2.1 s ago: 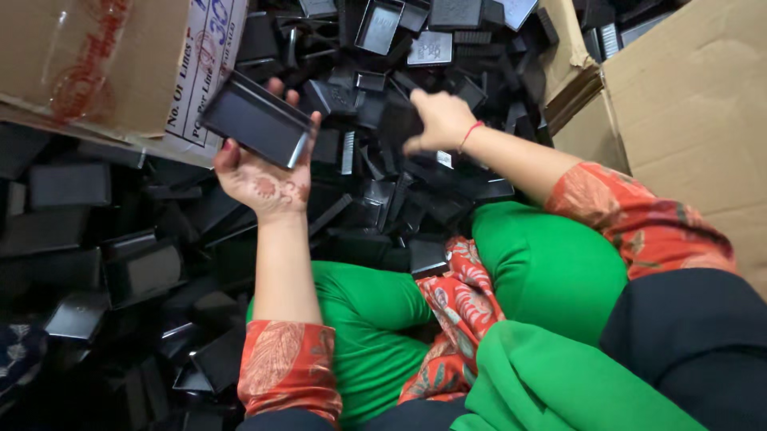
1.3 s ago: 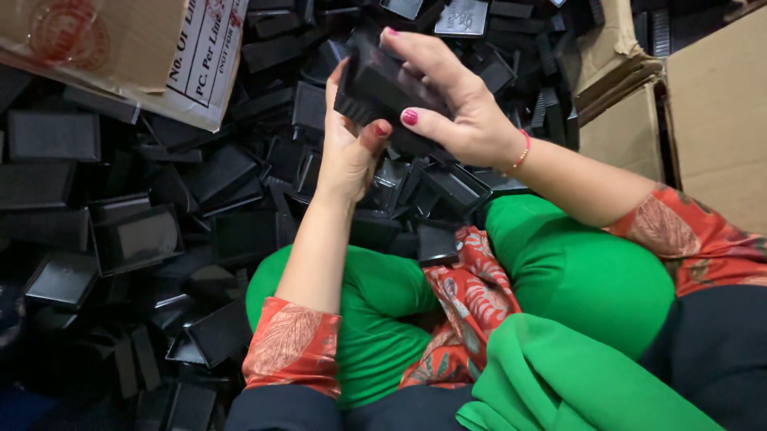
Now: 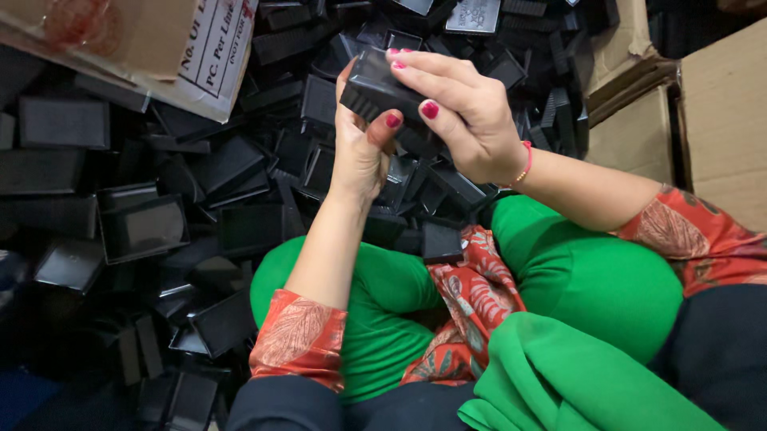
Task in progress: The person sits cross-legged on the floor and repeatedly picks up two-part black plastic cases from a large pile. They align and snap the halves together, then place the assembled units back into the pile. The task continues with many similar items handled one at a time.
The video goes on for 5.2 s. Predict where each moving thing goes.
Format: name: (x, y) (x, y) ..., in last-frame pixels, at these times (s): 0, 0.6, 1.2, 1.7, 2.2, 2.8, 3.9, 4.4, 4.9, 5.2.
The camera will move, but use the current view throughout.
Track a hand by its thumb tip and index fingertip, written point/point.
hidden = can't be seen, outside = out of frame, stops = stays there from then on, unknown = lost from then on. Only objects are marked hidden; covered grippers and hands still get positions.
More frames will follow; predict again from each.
black ribbed plastic case half: (366, 105) (355, 105) (359, 122) (353, 154) hidden hidden hidden hidden hidden hidden
black plastic case half: (389, 86) (375, 88) (360, 98) (357, 141) hidden hidden hidden hidden hidden hidden
black ribbed plastic case half: (377, 125) (377, 125) (377, 125) (377, 125) (377, 125) (377, 125) (375, 81) (374, 100) (384, 101) (376, 94)
black plastic case half: hidden hidden hidden hidden hidden hidden (421, 63) (430, 83) (411, 79) (394, 82)
left hand: (394, 116)/(362, 52) (385, 133)/(352, 61) (365, 133)/(342, 72) (367, 174)/(283, 147) (331, 46)/(301, 46) (410, 168)/(412, 155) (394, 101)/(374, 32) (352, 120)/(370, 51) (422, 121)/(370, 44) (416, 126)/(357, 52)
right hand: (431, 102)/(405, 65) (416, 131)/(386, 84) (403, 155)/(379, 96) (396, 158)/(381, 109) (416, 192)/(398, 142) (447, 146)/(440, 130) (421, 100)/(427, 31) (460, 83)/(401, 56) (431, 103)/(415, 51) (416, 129)/(396, 64)

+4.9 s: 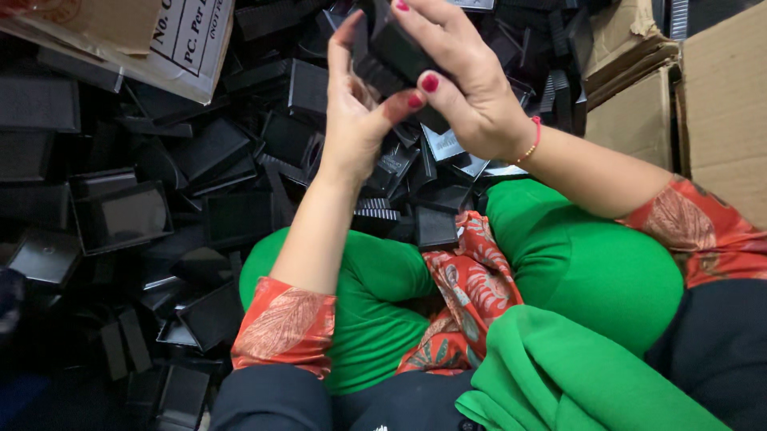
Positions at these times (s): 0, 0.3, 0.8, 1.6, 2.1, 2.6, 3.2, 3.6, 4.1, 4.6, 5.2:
black ribbed plastic case half: (379, 78) (370, 70) (377, 103) hidden hidden hidden hidden hidden hidden hidden hidden
black plastic case half: (407, 54) (389, 58) (380, 114) hidden hidden hidden hidden hidden hidden hidden hidden
black plastic case half: hidden hidden hidden hidden (402, 106) (372, 123) (410, 130) (368, 98) (387, 72) (401, 80) (316, 75)
black ribbed plastic case half: hidden hidden hidden hidden (440, 59) (410, 85) (405, 75) (386, 90) (403, 46) (411, 70) (322, 61)
left hand: (419, 99)/(362, 15) (413, 105)/(348, 24) (407, 132)/(319, 87) (372, 91)/(358, 79) (379, 98)/(385, 84) (338, 61)/(376, 58) (379, 69)/(365, 38) (333, 62)/(320, 32) (382, 67)/(358, 7) (384, 66)/(370, 30) (413, 97)/(297, 52)
right hand: (429, 80)/(412, 22) (413, 109)/(392, 37) (402, 142)/(383, 100) (445, 177)/(434, 143) (481, 62)/(464, 47) (432, 65)/(420, 27) (413, 71)/(406, 23) (380, 140)/(378, 32) (415, 82)/(411, 5) (412, 106)/(399, 23) (408, 121)/(385, 63)

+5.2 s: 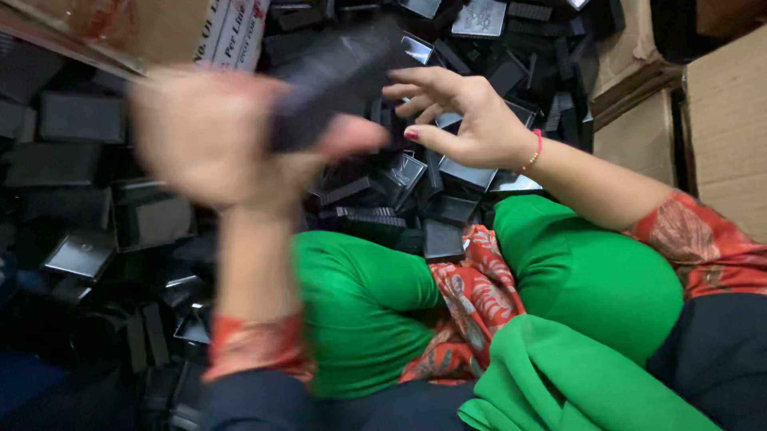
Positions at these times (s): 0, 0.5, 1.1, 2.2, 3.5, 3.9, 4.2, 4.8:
black ribbed plastic case half: hidden hidden (372, 111) (347, 57) hidden hidden hidden hidden
black plastic case half: (467, 172) (467, 172) (438, 143) (438, 66) hidden hidden hidden hidden
right hand: (416, 136)/(395, 84) (437, 138)/(434, 112) (463, 148)/(458, 131) (429, 84)/(443, 21) (410, 154)/(398, 73) (422, 125)/(419, 73) (421, 178)/(416, 146) (414, 159)/(416, 138)

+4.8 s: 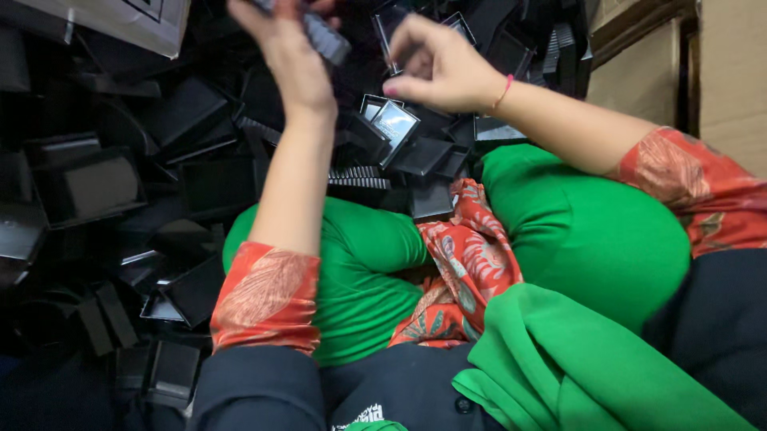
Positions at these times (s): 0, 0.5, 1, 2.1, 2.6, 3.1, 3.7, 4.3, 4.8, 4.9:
black ribbed plastic case half: (312, 30) (320, 17) (368, 4) (351, 22) (379, 85) hidden hidden hidden hidden hidden
black plastic case half: (422, 157) (410, 161) outside (373, 3) (385, 65) hidden hidden hidden hidden hidden
black ribbed plastic case half: hidden hidden hidden hidden hidden hidden hidden hidden outside (344, 6)
black plastic case half: hidden hidden (383, 119) (383, 119) (383, 119) (383, 119) (390, 110) (395, 105) outside outside
left hand: (285, 2)/outside outside (390, 25)/outside (386, 39)/outside (397, 71)/(295, 45) unknown
right hand: (395, 104)/(396, 78) (432, 182)/(387, 147) (412, 25)/outside (402, 62)/outside (400, 104)/(381, 70) (394, 61)/(385, 49) (402, 148)/(347, 121) (408, 137)/(388, 72) outside outside

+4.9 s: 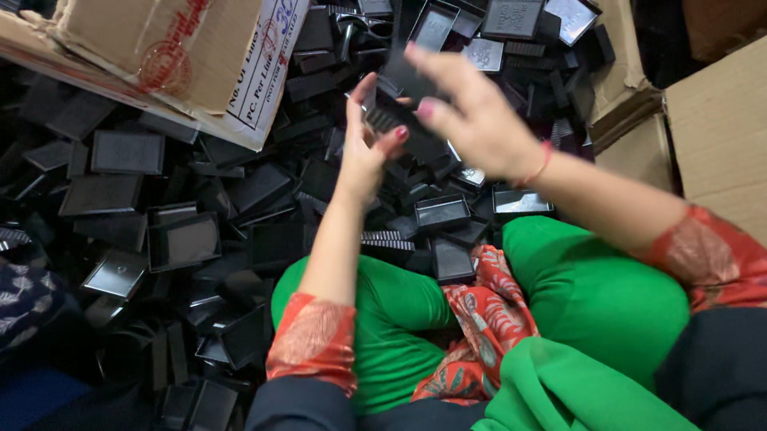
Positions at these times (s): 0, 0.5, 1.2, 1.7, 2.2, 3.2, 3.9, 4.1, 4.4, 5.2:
black ribbed plastic case half: (386, 117) (383, 121) (403, 130) (387, 156) hidden hidden hidden hidden hidden hidden
black plastic case half: (413, 81) (400, 102) (399, 142) (389, 173) hidden hidden hidden hidden hidden hidden
black plastic case half: hidden hidden hidden hidden hidden hidden (421, 144) (408, 141) (403, 133) (412, 126)
black ribbed plastic case half: hidden hidden hidden hidden hidden (439, 156) (450, 128) (433, 127) (449, 121) (429, 116)
left hand: (404, 129)/(371, 77) (409, 143)/(377, 84) (377, 136)/(363, 112) (378, 180)/(349, 157) (229, 37)/(188, 35) (398, 170)/(398, 163) (405, 133)/(416, 107) (402, 138)/(422, 117) (390, 131)/(415, 111) (421, 135)/(410, 103)
right hand: (426, 112)/(410, 52) (419, 134)/(397, 86) (425, 164)/(408, 124) (418, 184)/(405, 152) (426, 127)/(417, 107) (464, 164)/(457, 148) (440, 100)/(452, 68) (423, 150)/(438, 94) (435, 134)/(451, 72) (442, 122)/(425, 86)

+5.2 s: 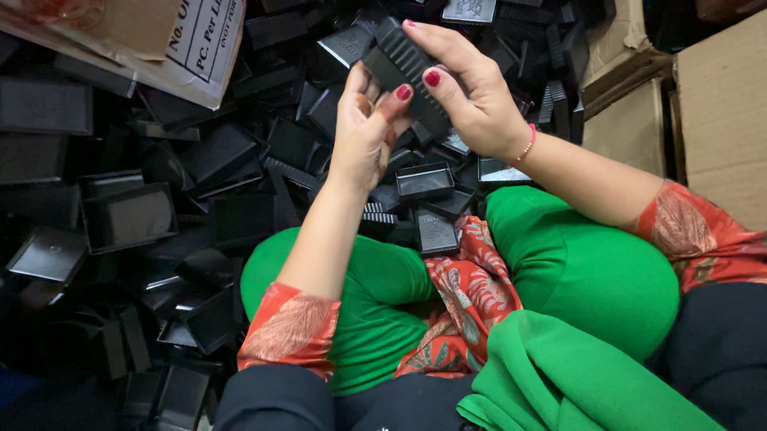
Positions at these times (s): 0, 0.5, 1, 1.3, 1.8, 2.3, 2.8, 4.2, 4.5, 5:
black ribbed plastic case half: (415, 69) (394, 71) (384, 64) (385, 66) (403, 78) (410, 67) (418, 50) hidden hidden hidden
left hand: (404, 93)/(391, 54) (378, 80)/(379, 52) (358, 78)/(379, 60) (355, 73)/(382, 58) (404, 92)/(365, 41) (408, 90)/(379, 55) (404, 90)/(392, 55) unknown
right hand: (430, 78)/(411, 32) (409, 124)/(398, 42) (424, 106)/(411, 49) (424, 110)/(413, 50) (429, 91)/(415, 29) (422, 102)/(408, 41) (435, 78)/(419, 27) (428, 132)/(418, 96) (470, 162)/(455, 130) (500, 127)/(495, 110)

